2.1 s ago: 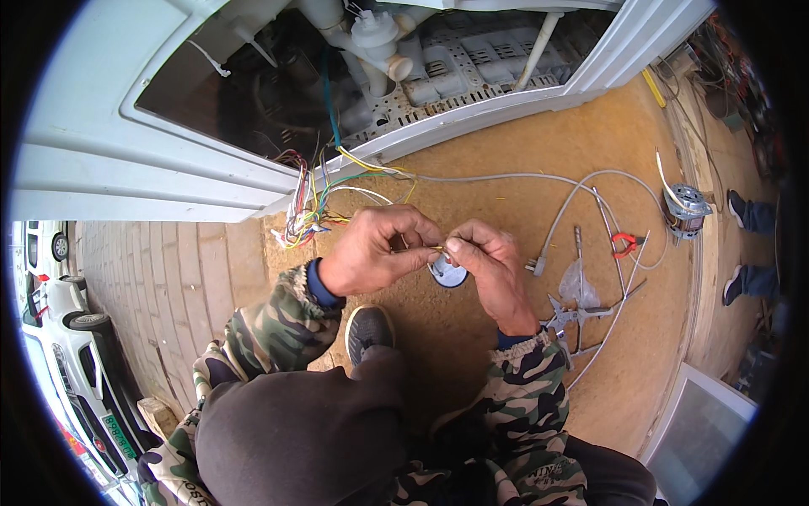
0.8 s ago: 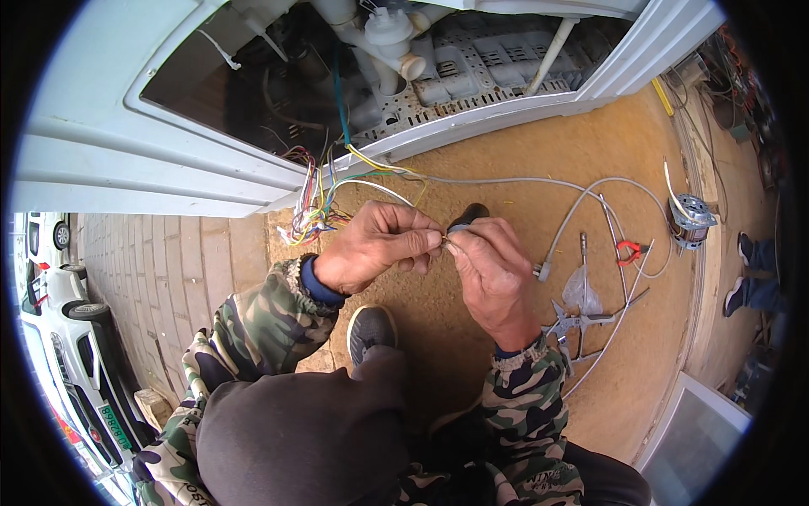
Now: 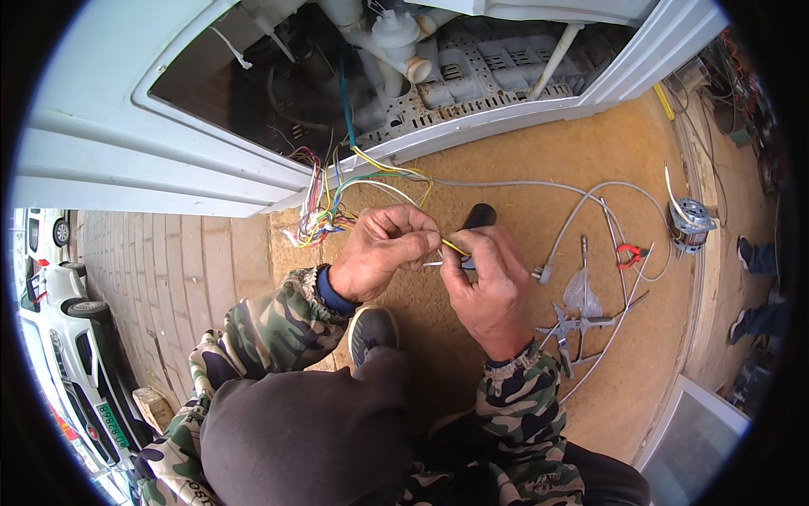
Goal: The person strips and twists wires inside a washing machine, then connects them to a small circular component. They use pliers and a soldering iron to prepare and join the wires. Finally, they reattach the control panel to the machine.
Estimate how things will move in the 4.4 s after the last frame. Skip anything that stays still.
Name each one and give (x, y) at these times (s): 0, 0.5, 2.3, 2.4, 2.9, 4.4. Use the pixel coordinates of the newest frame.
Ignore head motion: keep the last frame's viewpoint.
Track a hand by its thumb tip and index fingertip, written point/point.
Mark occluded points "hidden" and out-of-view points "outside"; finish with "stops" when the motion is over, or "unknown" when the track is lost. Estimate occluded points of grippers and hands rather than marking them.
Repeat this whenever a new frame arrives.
black cylindrical capacitor with leads: (477, 223) (455, 303) (446, 277) (448, 278) (474, 274) (469, 273)
left hand: (430, 240)/(434, 236) (437, 254)/(443, 250) (437, 246)/(438, 244) (438, 249)/(437, 247) (433, 246)/(438, 244) (432, 237)/(436, 237)
right hand: (451, 248)/(461, 236) (452, 264)/(453, 269) (452, 254)/(458, 240) (450, 254)/(458, 243) (449, 261)/(457, 253) (449, 250)/(455, 238)

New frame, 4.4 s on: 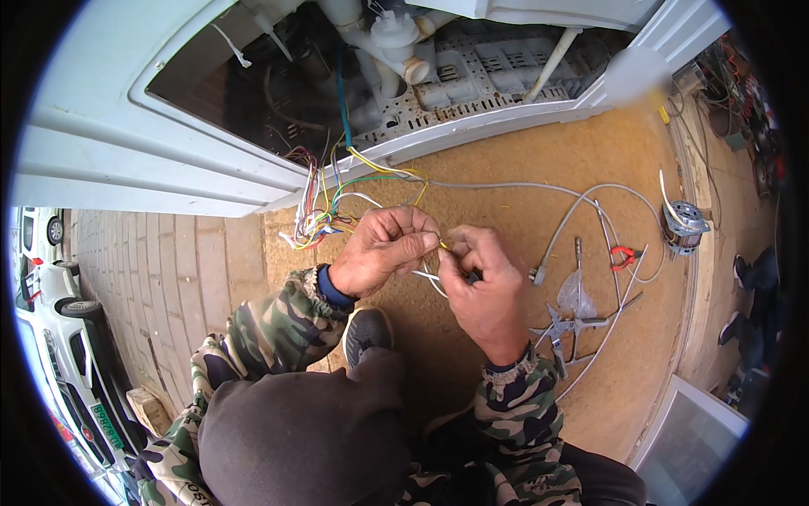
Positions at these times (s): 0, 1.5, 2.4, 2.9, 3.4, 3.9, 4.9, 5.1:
black cylindrical capacitor with leads: (470, 275) hidden (452, 264) (438, 312) (456, 278) (463, 252) (439, 260) (451, 256)
thin yellow wire: (442, 245) hidden (422, 255) (428, 261) (419, 251) (425, 252) (409, 252) (414, 253)
left hand: (433, 238)/(437, 239) (387, 262)/(387, 260) (416, 258)/(422, 260) (414, 281)/(422, 271) (403, 266)/(416, 241) (403, 258)/(409, 246) (415, 269)/(415, 245) (414, 257)/(412, 254)
right hand: (450, 252)/(456, 240) (420, 276)/(421, 270) (443, 257)/(444, 252) (436, 272)/(437, 272) (456, 252)/(452, 254) (459, 255)/(460, 243) (437, 258)/(438, 247) (445, 255)/(446, 246)

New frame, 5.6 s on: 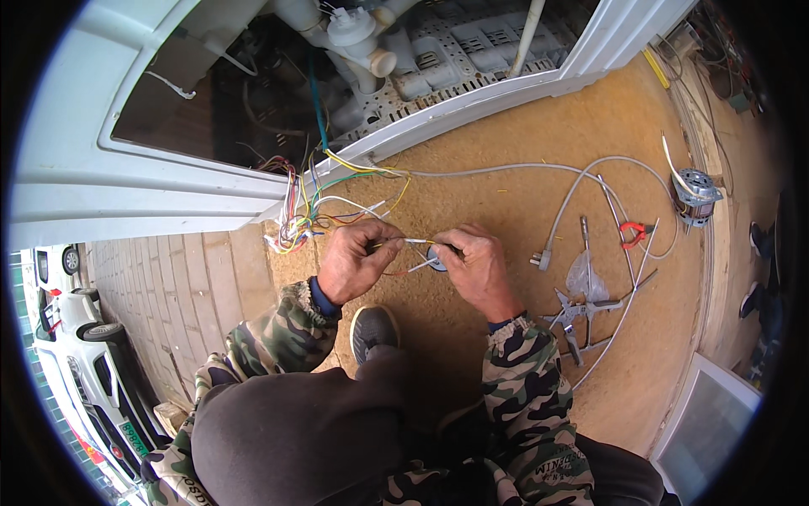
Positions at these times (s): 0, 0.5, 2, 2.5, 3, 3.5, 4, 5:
thin yellow wire: (407, 240) (408, 240) (410, 239) (412, 245) (413, 241) (409, 262) (394, 263) (394, 263)
grey power cord with plug: (583, 172) (583, 172) (583, 172) (583, 172) (583, 172) (578, 172) (698, 43) (702, 157)
round metal electric motor: (694, 196) (694, 196) (694, 196) (694, 196) (694, 196) (694, 196) (694, 196) (661, 193)
left hand: (398, 244)/(398, 240) (398, 245)/(398, 242) (401, 240)/(395, 240) (413, 246)/(410, 242) (408, 244)/(406, 239) (380, 264)/(377, 260) (381, 260)/(381, 260) (276, 393)/(293, 383)
right hand: (440, 248)/(439, 243) (430, 249)/(431, 242) (439, 249)/(440, 249) (434, 246)/(442, 246) (433, 246)/(445, 242) (532, 242)/(545, 248) (659, 154)/(686, 121) (729, 61)/(717, 51)

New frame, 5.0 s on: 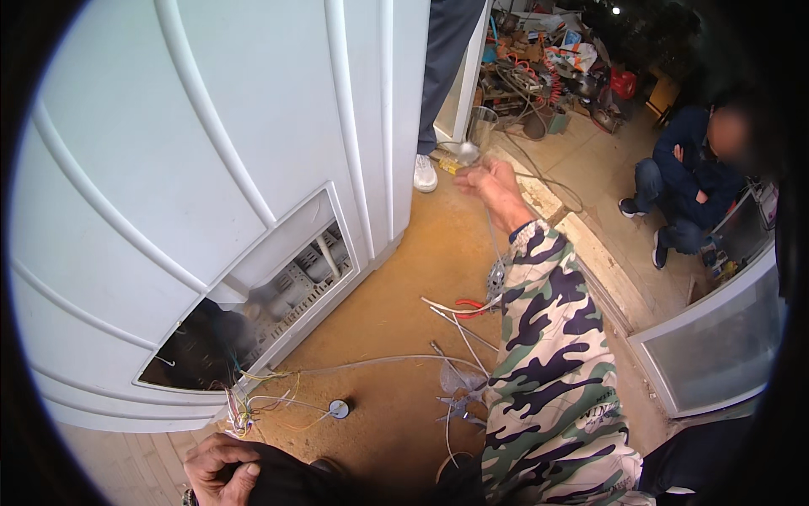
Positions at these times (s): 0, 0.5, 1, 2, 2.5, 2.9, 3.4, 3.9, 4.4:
grey power cord with plug: (493, 247) (510, 234) (484, 206) (455, 258) (468, 240) (445, 261) (447, 259) (444, 254) (457, 245)
left hand: (253, 468)/(257, 459) (286, 438)/(276, 432) (412, 329)/(408, 306) (301, 360)/(301, 337) (380, 437)/(386, 405) (346, 458)/(343, 431) (350, 486)/(357, 458) (354, 502)/(361, 474) (354, 500)/(360, 470)
right hand: (469, 170)/(462, 166) outside outside (458, 212)/(457, 227) (485, 201)/(477, 205) (503, 217)/(499, 220) (512, 205)/(506, 209) (494, 218)/(490, 222) (492, 217)/(488, 223)

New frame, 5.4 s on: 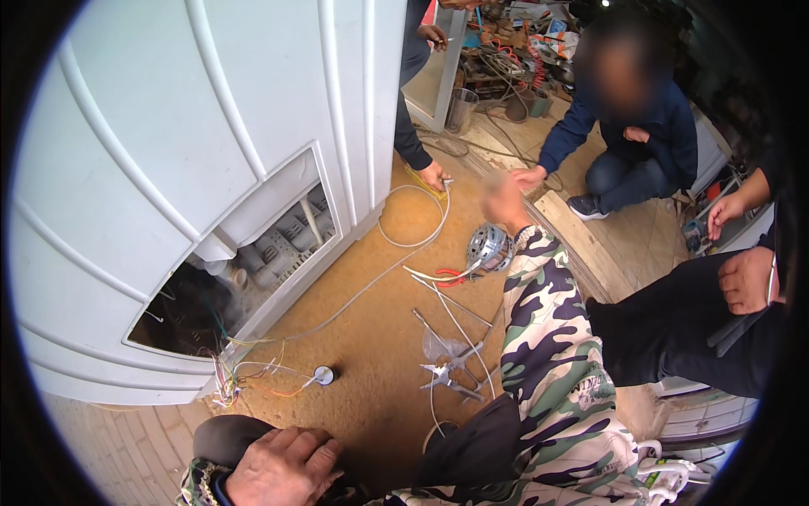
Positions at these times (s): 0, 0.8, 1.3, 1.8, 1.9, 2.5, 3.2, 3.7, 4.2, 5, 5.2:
left hand: (335, 476)/(337, 448) (343, 483)/(346, 456) (343, 484)/(346, 456) (346, 482)/(350, 455) (346, 483)/(349, 455) (345, 482)/(351, 453) (352, 480)/(353, 450) (348, 474)/(350, 446) (344, 473)/(344, 445) stops
right hand: (487, 195)/(487, 183) (492, 192)/(494, 188) (483, 203)/(484, 207) (480, 205)/(481, 207) (480, 206)/(480, 207) (477, 207)/(478, 209) (475, 210)/(476, 213) (485, 209)/(486, 213) (474, 209)/(475, 211) (481, 206)/(482, 208) (483, 206)/(485, 208)

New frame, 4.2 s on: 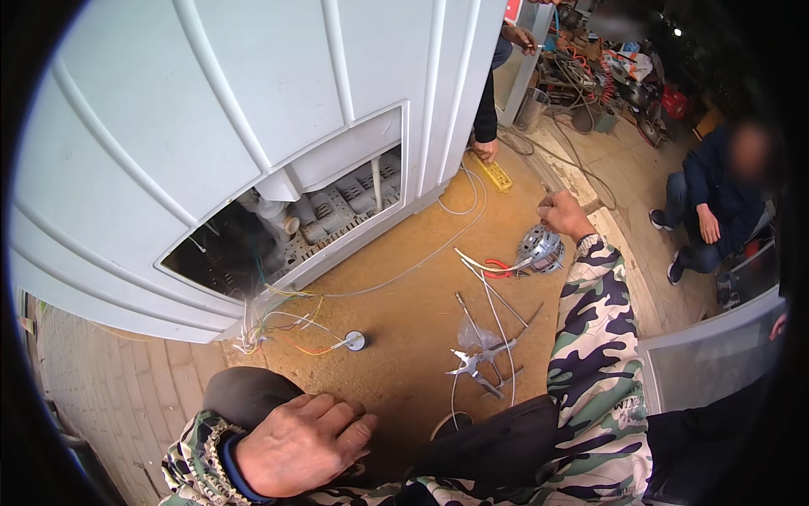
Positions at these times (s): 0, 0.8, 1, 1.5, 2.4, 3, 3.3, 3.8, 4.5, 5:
left hand: (357, 451)/(368, 421) (354, 451)/(365, 421) (354, 452)/(368, 425) (356, 460)/(368, 434) (354, 457)/(366, 434) (357, 458)/(374, 432) (352, 460)/(367, 435) (344, 469)/(359, 439) (340, 448)/(357, 420) (356, 436)/(362, 412)
right hand: (537, 210)/(537, 213) (544, 208)/(545, 211) (546, 209)/(548, 211) (552, 208)/(552, 211) (551, 211)/(553, 210) (551, 214)/(551, 216) (553, 211)/(553, 213) (542, 213)/(543, 212) (543, 218)/(544, 213) (549, 225)/(549, 226)

